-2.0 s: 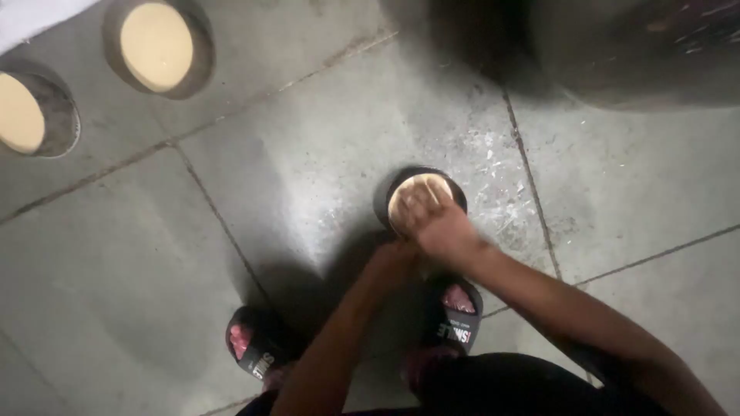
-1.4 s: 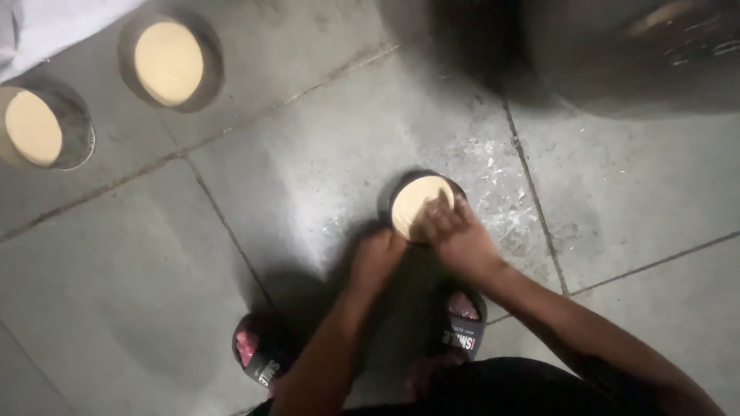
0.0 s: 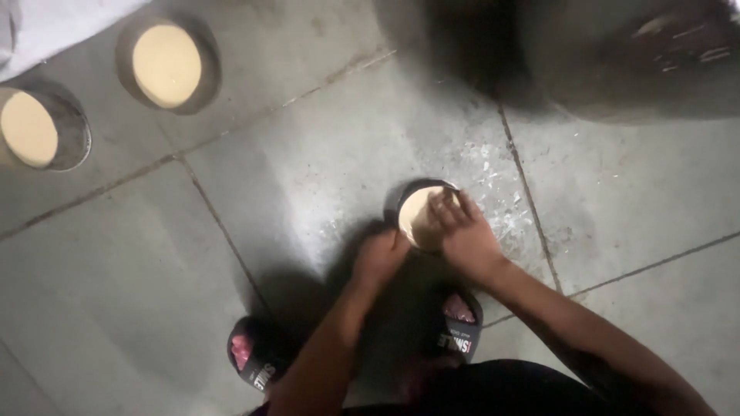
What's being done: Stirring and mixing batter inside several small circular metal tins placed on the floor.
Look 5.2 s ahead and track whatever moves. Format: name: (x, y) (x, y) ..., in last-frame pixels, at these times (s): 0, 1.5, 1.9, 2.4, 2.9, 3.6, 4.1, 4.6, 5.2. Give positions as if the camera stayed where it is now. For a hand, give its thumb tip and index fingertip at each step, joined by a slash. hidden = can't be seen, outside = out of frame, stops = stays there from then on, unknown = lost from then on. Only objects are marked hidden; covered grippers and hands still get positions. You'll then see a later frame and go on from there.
left hand: (405, 235)/(399, 244) (369, 213)/(378, 222) (367, 207)/(377, 220) (365, 209)/(376, 220) (365, 210)/(374, 220) (364, 210)/(375, 221) (377, 206)/(375, 211) (377, 209)/(387, 212) (374, 206)/(384, 216)
right hand: (444, 243)/(424, 206) (441, 256)/(425, 228) (463, 187)/(454, 196) (454, 218)/(438, 209) (447, 219)/(431, 208) (481, 251)/(442, 241) (457, 201)/(438, 217) outside/(732, 204) outside

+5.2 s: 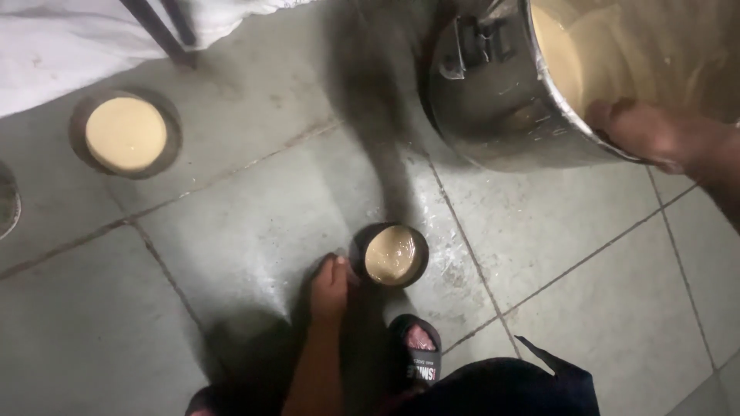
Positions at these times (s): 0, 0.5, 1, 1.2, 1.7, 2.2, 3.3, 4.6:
dark round metal tin of batter: (394, 255) (394, 255) (394, 255) (408, 251) (408, 244) (409, 247) (402, 250) (396, 259)
left hand: (339, 259)/(348, 269) (343, 265)/(349, 270) (363, 251)/(367, 251) (384, 248)/(382, 226) (384, 232)/(395, 214) (381, 238)/(395, 216) (376, 232)/(394, 215) (358, 280)/(359, 275)
right hand: (596, 115)/(598, 128) (675, 45)/(600, 45) (453, 248)/(467, 261) (425, 256)/(428, 251) (396, 259)/(398, 249) (427, 293)/(410, 266) (453, 265)/(432, 250) (397, 260)/(397, 246)

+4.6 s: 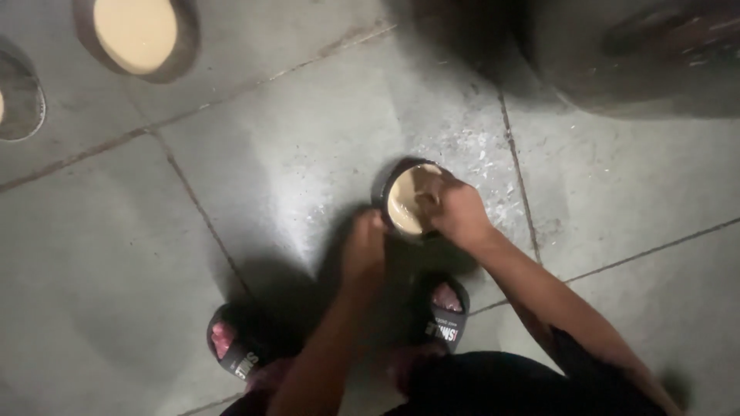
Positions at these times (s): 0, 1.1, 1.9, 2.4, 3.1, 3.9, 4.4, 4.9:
dark round metal tin of batter: (421, 199) (431, 198) (440, 194) (430, 204) (430, 193) (429, 186) (436, 188) (436, 188)
left hand: (375, 220)/(378, 214) (395, 194)/(382, 206) (407, 197)/(395, 203) (405, 231)/(406, 242) (416, 255)/(413, 254) (407, 222)/(410, 234) (383, 206)/(386, 218) (381, 202)/(385, 215)
right hand: (421, 200)/(422, 184) (421, 239)/(402, 206) (444, 220)/(414, 189) (437, 229)/(430, 184) (436, 217)/(423, 181) (430, 222)/(424, 171) (455, 216)/(446, 178) (448, 241)/(442, 199)

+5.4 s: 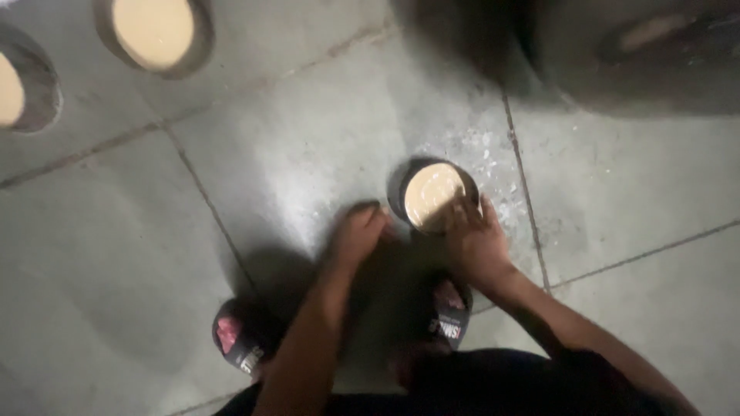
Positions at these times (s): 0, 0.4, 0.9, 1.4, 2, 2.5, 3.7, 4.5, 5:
dark round metal tin of batter: (438, 196) (438, 196) (438, 196) (438, 196) (438, 196) (438, 196) (229, 229) (147, 409) outside
left hand: (383, 213)/(387, 225) (383, 211)/(387, 222) (384, 212)/(385, 221) (384, 213)/(386, 223) (382, 215)/(386, 227) (382, 212)/(384, 223) (198, 245)/(198, 228) outside outside
right hand: (450, 243)/(451, 205) (434, 203)/(419, 200) (464, 195)/(470, 199) (459, 214)/(453, 211) (450, 218)/(437, 206) (491, 245)/(459, 239) (465, 204)/(476, 226) (438, 147)/(445, 150) (452, 189)/(458, 190)

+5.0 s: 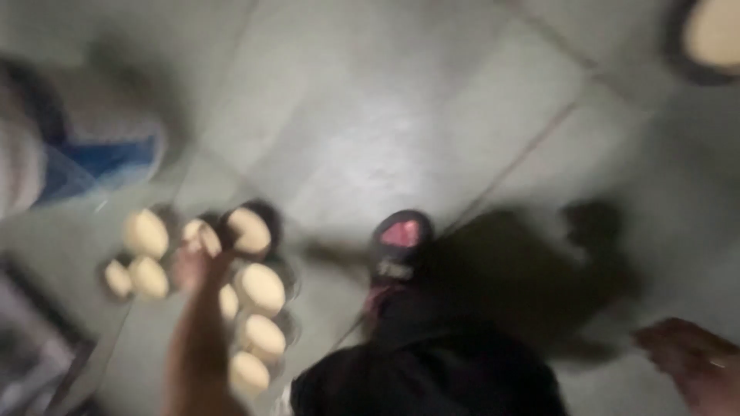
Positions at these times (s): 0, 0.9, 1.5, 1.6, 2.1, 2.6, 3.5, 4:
silver round metal tin of batter: hidden (529, 38) (618, 257) (622, 263) (591, 275) (606, 277) (600, 276) (612, 282)
left hand: (233, 246)/(195, 232) (493, 117)/(514, 74) (596, 225)/(574, 213) (620, 224)/(591, 213) (535, 298)/(533, 298) (581, 260)/(555, 256) (560, 269)/(541, 266) (562, 264)/(547, 257)
right hand: (654, 339)/(651, 343) (655, 373)/(656, 375) (658, 379)/(676, 381) (645, 366)/(650, 364) (603, 304)/(599, 271) (608, 306)/(613, 270) (618, 315)/(617, 284) (606, 313)/(602, 289)

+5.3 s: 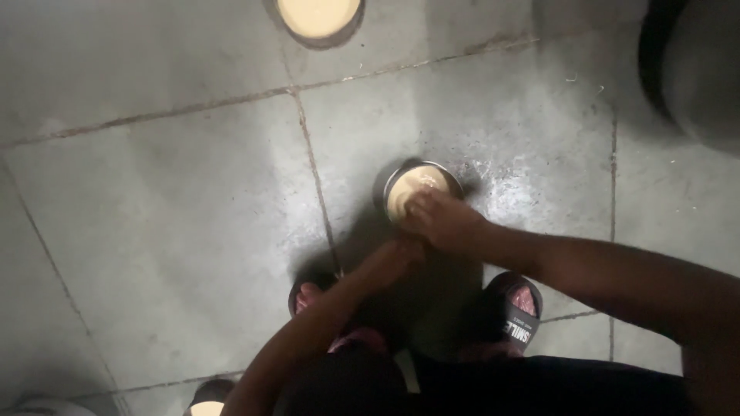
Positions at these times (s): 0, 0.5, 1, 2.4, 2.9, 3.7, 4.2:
left hand: (413, 255)/(417, 255) (389, 202)/(382, 214) (389, 241)/(389, 242) (363, 216)/(363, 230) stops
right hand: (433, 223)/(408, 207) (438, 205)/(420, 185) (440, 228)/(425, 192) (424, 213)/(398, 210) (418, 220)/(415, 213) (417, 216)/(417, 200) (424, 199)/(421, 204)

